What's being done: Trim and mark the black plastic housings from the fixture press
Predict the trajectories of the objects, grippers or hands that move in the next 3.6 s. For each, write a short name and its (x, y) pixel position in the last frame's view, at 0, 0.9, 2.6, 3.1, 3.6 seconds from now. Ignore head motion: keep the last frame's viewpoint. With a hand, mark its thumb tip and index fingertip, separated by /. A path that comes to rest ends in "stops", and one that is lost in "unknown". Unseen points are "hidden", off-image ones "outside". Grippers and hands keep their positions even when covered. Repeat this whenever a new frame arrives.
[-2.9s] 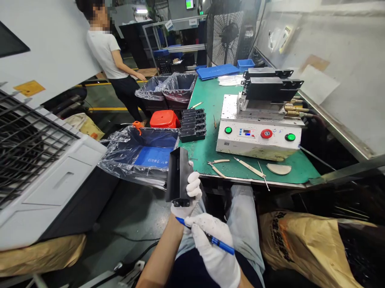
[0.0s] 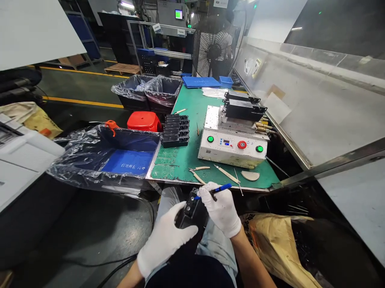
blue marker pen: (215, 191) (209, 200) hidden (277, 147) (277, 147)
black plastic housing: (245, 110) (245, 110) (255, 113) (252, 110) (251, 110)
black plastic housing: (242, 98) (242, 98) (242, 98) (242, 98) (263, 67)
left hand: (193, 226)/(194, 206) (196, 219)/(196, 205) (247, 119)/(238, 109) (248, 113)/(237, 109) (257, 117)/(249, 110)
right hand: (201, 188)/(199, 196) (195, 196)/(194, 204) (280, 143)/(282, 145) (255, 90)/(252, 89) (258, 72)/(261, 65)

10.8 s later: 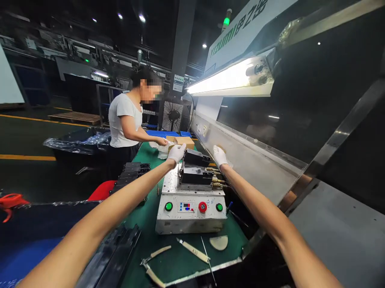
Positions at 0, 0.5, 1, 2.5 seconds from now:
thin metal rod: (208, 260) (208, 260) (208, 260) outside
left hand: (188, 147)/(187, 149) (193, 151)/(191, 152) (195, 153)/(192, 149) (204, 287)/(204, 265)
right hand: (204, 151)/(205, 150) (196, 157)/(198, 155) (195, 156)/(198, 153) outside

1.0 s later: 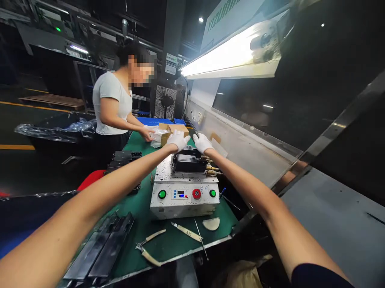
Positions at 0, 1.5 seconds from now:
thin metal rod: (201, 239) (206, 277)
left hand: (190, 140)/(187, 137) (199, 263)/(198, 244)
right hand: (191, 143)/(194, 140) outside

